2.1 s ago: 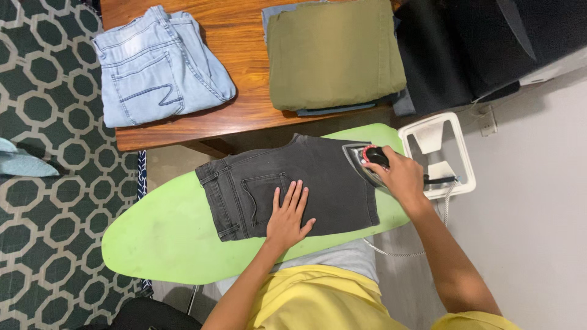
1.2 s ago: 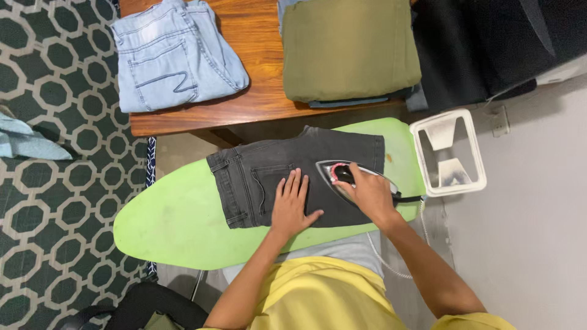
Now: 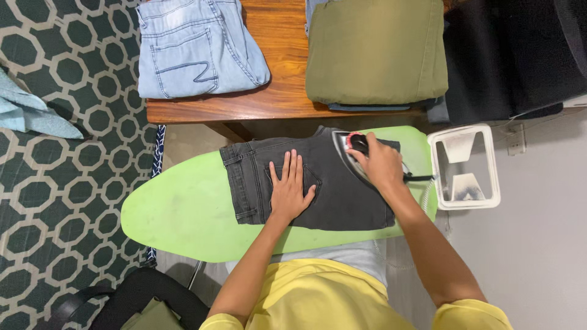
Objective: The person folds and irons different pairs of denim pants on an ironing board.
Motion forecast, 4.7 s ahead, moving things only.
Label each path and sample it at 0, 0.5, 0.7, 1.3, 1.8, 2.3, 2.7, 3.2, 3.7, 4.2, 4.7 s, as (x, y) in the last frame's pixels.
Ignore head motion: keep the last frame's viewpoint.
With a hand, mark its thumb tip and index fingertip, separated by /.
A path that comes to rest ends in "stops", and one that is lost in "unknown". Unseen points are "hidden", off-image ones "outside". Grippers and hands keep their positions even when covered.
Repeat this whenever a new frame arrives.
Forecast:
black and silver clothes iron: (369, 159) (359, 167) (341, 174) (328, 165) (327, 160) (332, 188) (333, 208) (360, 213) (375, 220) (356, 198) (352, 200)
right hand: (349, 148)/(370, 142) (337, 154)/(357, 143) (330, 161)/(337, 139) (320, 151)/(322, 132) (319, 144)/(322, 126) (326, 174)/(331, 157) (326, 198)/(332, 183) (355, 204)/(362, 187) (375, 207)/(382, 190) (350, 188)/(356, 169) (346, 190)/(352, 172)

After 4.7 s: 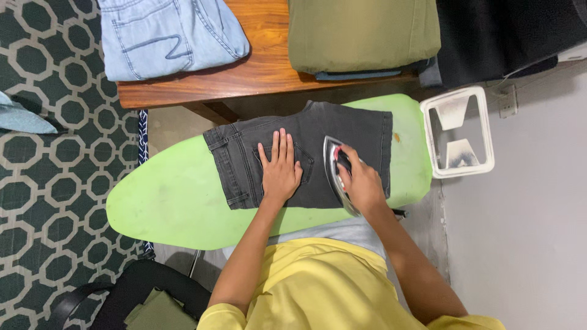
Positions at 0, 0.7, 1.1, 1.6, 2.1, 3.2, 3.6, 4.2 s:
black and silver clothes iron: (347, 175) (338, 165) (330, 145) (373, 143) (385, 146) (402, 171) (387, 178) (361, 182)
right hand: (340, 165)/(345, 146) (329, 156)/(331, 135) (317, 135)/(320, 114) (369, 125)/(376, 105) (389, 126)/(399, 110) (405, 155)/(414, 137) (371, 181)/(385, 163) (346, 208)/(348, 191)

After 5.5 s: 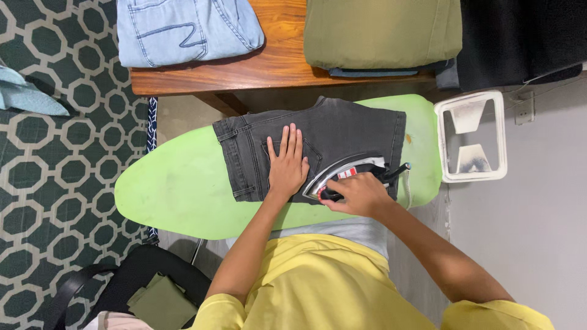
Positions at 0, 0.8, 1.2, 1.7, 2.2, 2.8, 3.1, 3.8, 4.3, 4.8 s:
black and silver clothes iron: (347, 182) (360, 187) (369, 184) (392, 166) (393, 171) (365, 155) (338, 141) (323, 149) (322, 147) (322, 145)
right hand: (326, 202)/(335, 188) (349, 222)/(349, 203) (357, 218)/(359, 199) (374, 166)/(386, 157) (373, 184)/(383, 169) (352, 145)/(363, 127) (327, 129)/(329, 110) (320, 133)/(325, 114) (318, 130)/(323, 112) (317, 126)/(324, 108)

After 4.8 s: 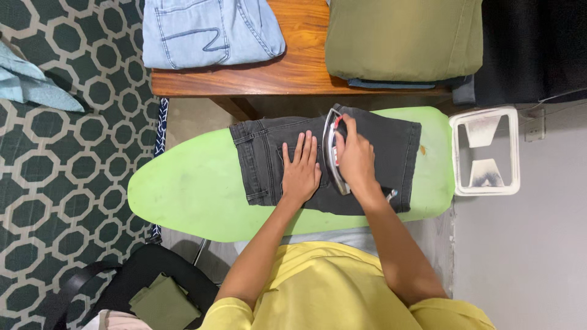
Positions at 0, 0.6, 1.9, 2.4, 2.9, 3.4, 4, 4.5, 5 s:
black and silver clothes iron: (341, 152) (342, 170) (335, 165) (333, 166) (312, 165) (313, 167) (318, 176) (346, 181) (329, 189)
left hand: (318, 165)/(313, 137) (317, 165)/(313, 138) (279, 177)/(262, 155) (278, 177)/(261, 155) (280, 180)/(259, 156) (293, 200)/(259, 162) (292, 209)/(258, 163) stops
right hand: (338, 134)/(346, 116) (338, 154)/(345, 137) (311, 165)/(318, 153) (310, 165)/(316, 154) (292, 170)/(296, 155) (293, 178)/(294, 165) (300, 195)/(300, 179) (331, 191)/(331, 174) (310, 204)/(313, 184)

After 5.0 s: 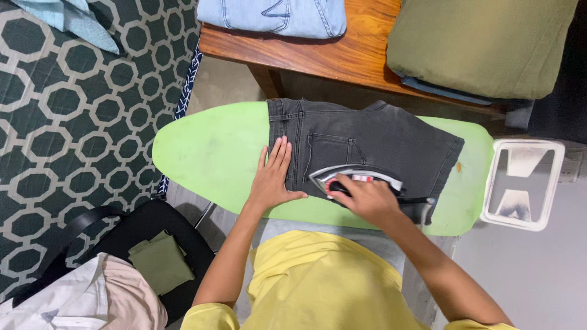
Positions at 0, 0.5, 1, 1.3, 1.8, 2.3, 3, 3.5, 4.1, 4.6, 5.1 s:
black and silver clothes iron: (356, 186) (351, 187) (354, 190) (344, 193) (361, 175) (344, 123) (358, 124) (353, 123) (408, 137) (398, 172) (386, 161)
left hand: (307, 199)/(287, 143) (304, 203)/(286, 144) (303, 202)/(287, 144) (301, 204)/(287, 144) (314, 161)/(293, 133) (307, 150)/(292, 128) (307, 152)/(292, 129) (306, 152)/(300, 129) (305, 151)/(300, 129) (319, 156)/(319, 132) (347, 158)/(345, 130)
right hand: (333, 196)/(340, 177) (328, 205)/(332, 186) (331, 207)/(334, 188) (320, 209)/(325, 190) (354, 167)/(354, 156) (326, 121)/(330, 108) (339, 124)/(343, 107) (331, 131)/(335, 113) (392, 124)/(398, 110) (394, 158)/(407, 136) (383, 148)/(390, 128)

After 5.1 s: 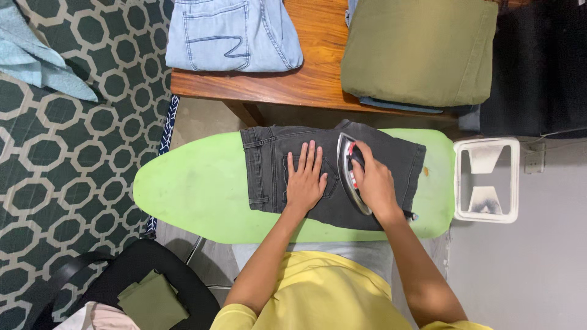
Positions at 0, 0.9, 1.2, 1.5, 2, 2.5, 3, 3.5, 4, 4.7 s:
black and silver clothes iron: (359, 173) (361, 180) (361, 208) (372, 225) (399, 157) (403, 152) (426, 161) (426, 182) (453, 172) (384, 188)
left hand: (326, 174)/(319, 148) (327, 176)/(320, 149) (327, 176)/(319, 148) (328, 175)/(330, 149) (341, 163)/(340, 137) (341, 163)/(339, 137) (342, 162)/(340, 136) (341, 163)/(339, 136) (340, 162)/(339, 136) (344, 209)/(324, 163)
right hand: (354, 162)/(358, 143) (358, 166)/(365, 147) (357, 200)/(364, 181) (361, 217)/(367, 195) (383, 146)/(397, 141) (387, 141)/(398, 134) (417, 143)/(429, 139) (410, 183)/(418, 166) (449, 153)/(464, 144) (368, 181)/(375, 161)

